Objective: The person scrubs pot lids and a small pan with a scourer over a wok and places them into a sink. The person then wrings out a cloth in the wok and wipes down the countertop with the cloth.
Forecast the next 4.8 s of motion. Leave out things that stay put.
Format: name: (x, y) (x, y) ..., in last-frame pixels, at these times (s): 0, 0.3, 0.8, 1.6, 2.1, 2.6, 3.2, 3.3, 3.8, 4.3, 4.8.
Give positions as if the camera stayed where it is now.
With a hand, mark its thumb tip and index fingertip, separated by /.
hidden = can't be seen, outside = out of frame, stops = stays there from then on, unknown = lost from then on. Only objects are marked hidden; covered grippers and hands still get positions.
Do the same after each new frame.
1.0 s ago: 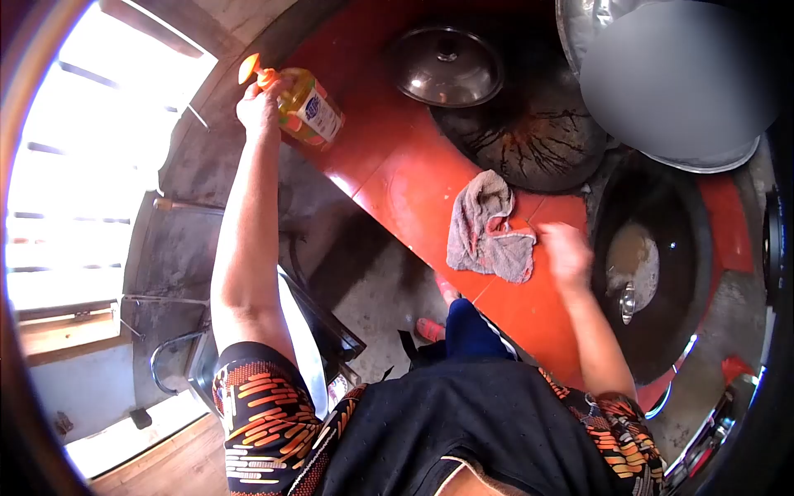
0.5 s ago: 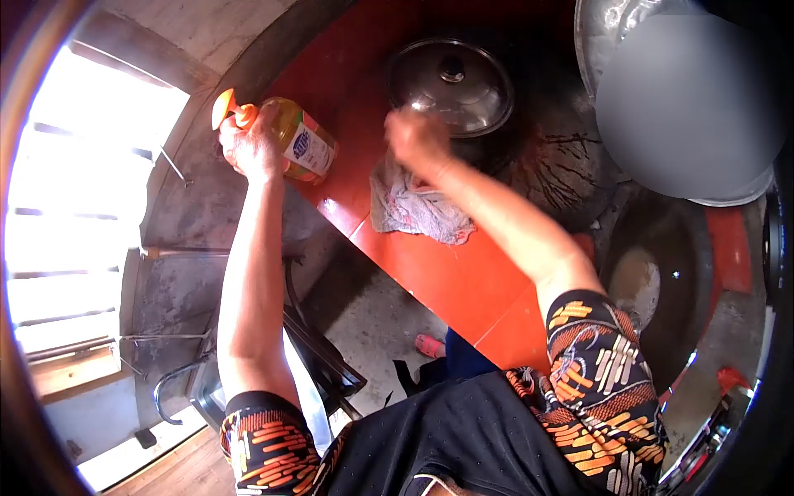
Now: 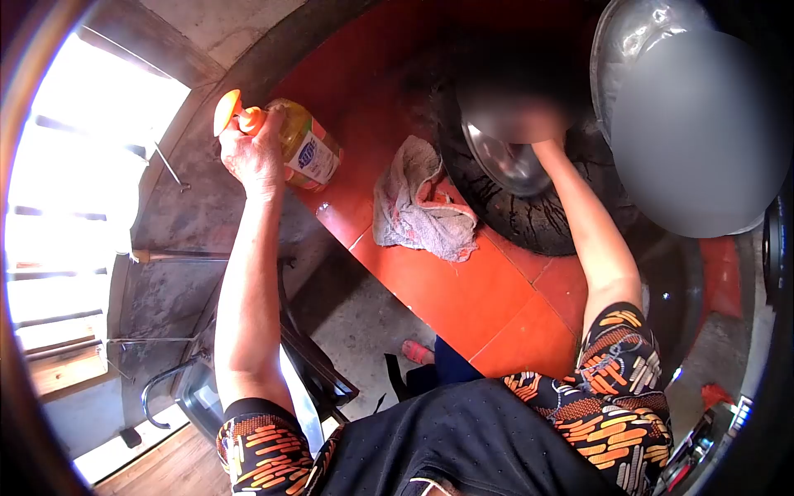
yellow dish soap pump bottle: (295, 145) (293, 149) (286, 168) (298, 157) (310, 137) (324, 157) (333, 212) (327, 220) (298, 318) (288, 372) (285, 378)
small steel pot lid with black knob: (511, 149) (542, 185) stops
grey cleaning cloth: (418, 207) (418, 207) (409, 83) (381, 128) (338, 59) (375, 58) (295, 97) (276, 118) (356, 61) (287, 131) (318, 167)
left hand: (273, 107)/(249, 114) (271, 124)/(266, 138) (256, 162)/(243, 161) (278, 156)/(255, 149) (297, 128)/(286, 129) (311, 149)/(292, 139) (322, 211)/(300, 210) (319, 220)/(297, 220) (286, 340)/(261, 335) (282, 397)/(255, 396) (284, 400)/(257, 397)
right hand: (522, 124)/(524, 114) (506, 159)/(505, 152) (391, 82)/(402, 62) (364, 140)/(357, 126) (316, 73)/(321, 56) (366, 28)/(369, 25) (274, 104)/(268, 85) (262, 143)/(247, 131) (327, 59)/(336, 31) (272, 122)/(300, 101) (297, 193)/(288, 182)

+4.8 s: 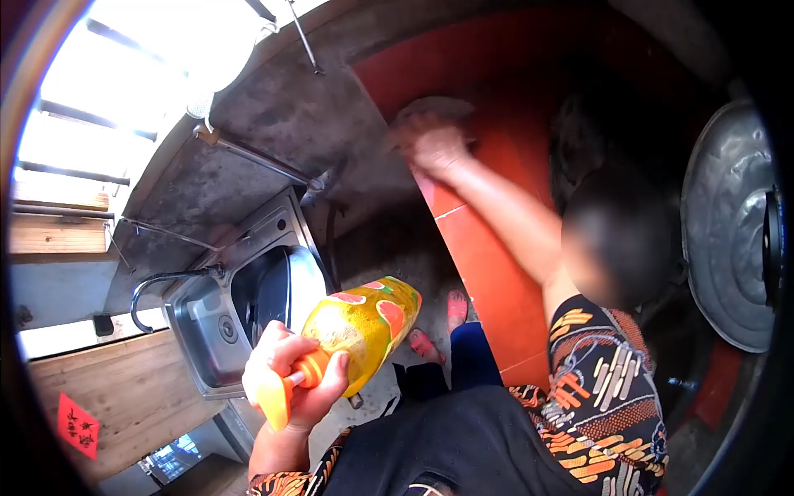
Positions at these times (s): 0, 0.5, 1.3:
yellow dish soap pump bottle: (355, 332) (333, 343) (406, 145)
grey cleaning cloth: (431, 126) (445, 160) (496, 250)
left hand: (341, 357)/(311, 345) (328, 369)/(301, 355) (398, 108)/(380, 91)
right hand: (406, 142)/(400, 127) (414, 166)/(416, 152) (483, 279)/(484, 252)

